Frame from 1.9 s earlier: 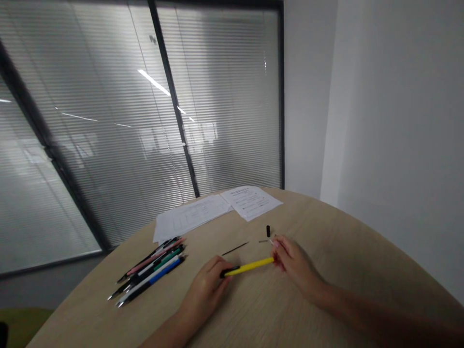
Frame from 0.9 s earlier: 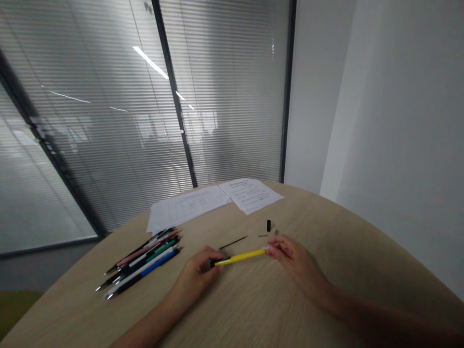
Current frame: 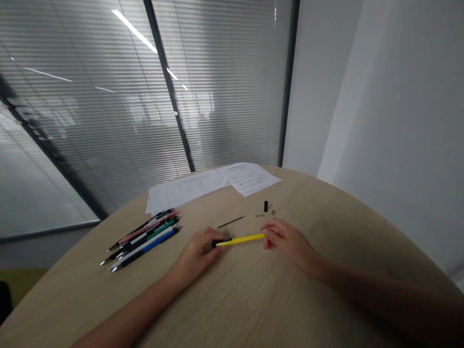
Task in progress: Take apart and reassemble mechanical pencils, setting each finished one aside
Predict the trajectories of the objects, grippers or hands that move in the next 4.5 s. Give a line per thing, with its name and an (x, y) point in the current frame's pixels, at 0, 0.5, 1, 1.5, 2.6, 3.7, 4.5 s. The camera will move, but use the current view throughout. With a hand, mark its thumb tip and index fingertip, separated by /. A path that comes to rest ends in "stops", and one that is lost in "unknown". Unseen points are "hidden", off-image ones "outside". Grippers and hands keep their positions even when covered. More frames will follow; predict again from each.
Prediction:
yellow pencil barrel: (239, 241) (233, 226) (215, 210) (217, 209) (227, 219) (228, 224) (233, 238)
thin dark refill tube: (231, 221) (231, 221) (231, 221) (231, 221) (270, 219) (268, 219) (261, 231)
left hand: (222, 247)/(227, 244) (221, 242)/(222, 239) (216, 231)/(215, 230) (215, 230)/(212, 230) (216, 233)/(218, 226) (213, 234)/(216, 228) (217, 246)/(225, 238)
right hand: (264, 231)/(261, 234) (270, 224)/(262, 225) (264, 236)/(257, 236) (250, 241)/(244, 242) (276, 222)/(270, 222) (273, 220)/(269, 222) (269, 230)/(258, 230)

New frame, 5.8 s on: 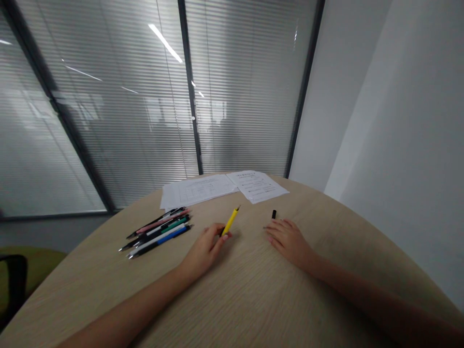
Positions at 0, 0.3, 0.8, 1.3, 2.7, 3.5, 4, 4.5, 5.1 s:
yellow pencil barrel: (229, 223) (236, 233) (240, 236) (239, 235) (243, 238) (246, 241) (245, 240) (243, 238) (242, 236)
right hand: (270, 237)/(264, 233) (273, 238)/(265, 242) (276, 238)/(268, 237) (274, 230)/(273, 229) (272, 235)/(269, 235) (269, 239)/(271, 240) (270, 239)/(271, 238) (280, 222)/(274, 214) (282, 221)/(276, 220)

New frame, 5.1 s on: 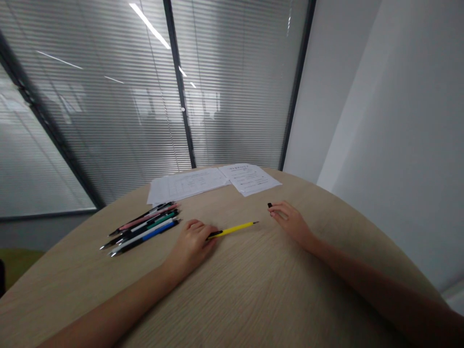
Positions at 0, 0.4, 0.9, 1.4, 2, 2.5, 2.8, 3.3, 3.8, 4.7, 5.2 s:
yellow pencil barrel: (231, 230) (231, 231) (230, 230) (232, 232) (235, 235) (235, 249) (231, 232) (232, 233) (230, 231) (233, 234) (233, 235)
black grip sleeve: (270, 207) (268, 218) (265, 218) (260, 223) (259, 228) (252, 245) (246, 227) (247, 229) (244, 226) (247, 230) (248, 231)
metal cone tip: (272, 213) (272, 213) (272, 213) (272, 213) (272, 213) (272, 213) (272, 213) (273, 217) (263, 222) (262, 226) (263, 228)
left hand: (216, 236)/(218, 235) (216, 236)/(218, 234) (217, 235)/(218, 234) (217, 239)/(219, 237) (218, 241)/(221, 241) (223, 250)/(228, 250) (216, 238)/(220, 236) (217, 239)/(220, 237) (216, 237)/(219, 235) (217, 239)/(221, 238) (218, 240)/(221, 240)
right hand: (273, 214)/(267, 213) (268, 219)/(266, 210) (270, 217)/(269, 214) (264, 226)/(263, 221) (264, 230)/(259, 226) (257, 248)/(249, 248) (276, 212)/(269, 207) (276, 219)/(270, 218) (263, 224)/(261, 223) (263, 230)/(259, 227) (263, 231)/(260, 230)

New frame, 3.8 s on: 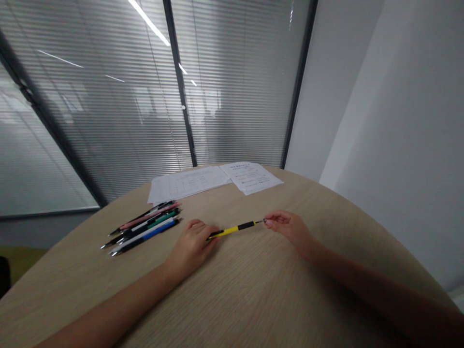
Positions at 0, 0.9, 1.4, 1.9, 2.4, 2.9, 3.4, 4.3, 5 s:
yellow pencil barrel: (231, 230) (234, 233) (234, 234) (233, 231) (233, 231) (234, 233) (233, 231) (235, 236) (236, 240)
black grip sleeve: (246, 225) (249, 229) (249, 230) (248, 227) (248, 227) (248, 229) (247, 227) (250, 233) (252, 238)
metal cone tip: (265, 220) (264, 225) (265, 227) (267, 221) (269, 221) (264, 226) (268, 221) (263, 231) (263, 235)
left hand: (217, 236)/(220, 234) (218, 238)/(222, 237) (219, 239)/(223, 239) (218, 238)/(222, 235) (218, 237)/(222, 236) (218, 238)/(221, 236) (218, 238)/(221, 235) (219, 241)/(223, 241) (220, 246)/(226, 245)
right hand: (265, 223)/(263, 221) (264, 229)/(261, 225) (265, 230)/(261, 228) (267, 223)/(265, 220) (270, 218)/(272, 229) (266, 229)/(262, 226) (268, 223)/(268, 221) (266, 233)/(261, 232) (263, 239)/(261, 238)

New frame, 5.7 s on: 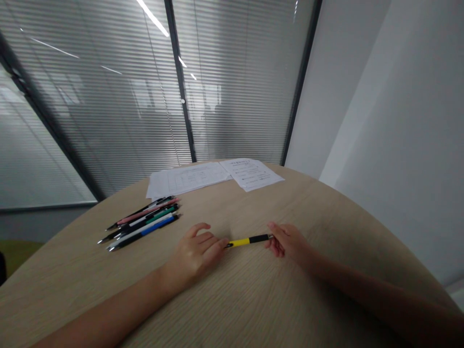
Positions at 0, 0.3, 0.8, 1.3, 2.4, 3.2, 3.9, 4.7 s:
yellow pencil barrel: (241, 243) (235, 232) (237, 237) (236, 233) (239, 238) stops
black grip sleeve: (258, 239) (251, 227) (254, 234) (252, 229) (255, 233) stops
metal cone tip: (270, 236) (263, 223) (267, 232) (265, 226) (267, 231) stops
left hand: (222, 248)/(228, 247) (219, 239)/(222, 237) (221, 241)/(226, 241) (220, 238)/(223, 236) (223, 243)/(228, 241) (222, 240)/(227, 236) stops
right hand: (267, 222)/(269, 252) (265, 225)/(260, 214) (265, 232)/(269, 242) (263, 233)/(260, 225) (266, 228)/(270, 238) (265, 231)/(269, 239) (266, 230)/(266, 234) (268, 231)/(271, 238)

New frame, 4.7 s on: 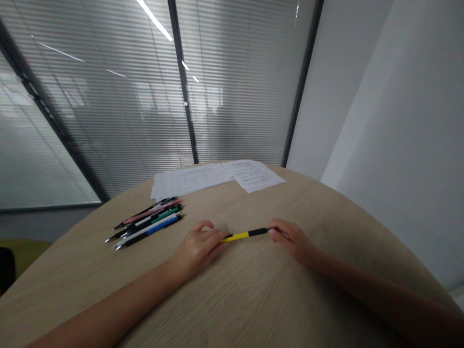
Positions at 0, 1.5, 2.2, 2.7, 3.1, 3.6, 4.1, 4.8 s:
yellow pencil barrel: (241, 236) (238, 245) (286, 231) (304, 228) (303, 225) (315, 223) (321, 224) (318, 228)
black grip sleeve: (257, 232) hidden (285, 252) (302, 250) (299, 245) (308, 241) (314, 243) (316, 248)
metal cone tip: (270, 229) hidden (286, 268) (301, 265) (297, 261) (303, 255) (310, 257) (314, 262)
left hand: (225, 242)/(231, 237) (232, 247)/(236, 243) (223, 232)/(224, 222) (226, 235)/(230, 231) (233, 257)/(233, 228) (232, 254)/(231, 226) (230, 253)/(230, 226) unknown
right hand: (270, 232)/(273, 238) (247, 246)/(234, 240) (283, 187)/(288, 209) (315, 179)/(311, 207) (306, 190)/(312, 207) (324, 189)/(330, 207) (324, 191)/(334, 207) (319, 193)/(323, 204)

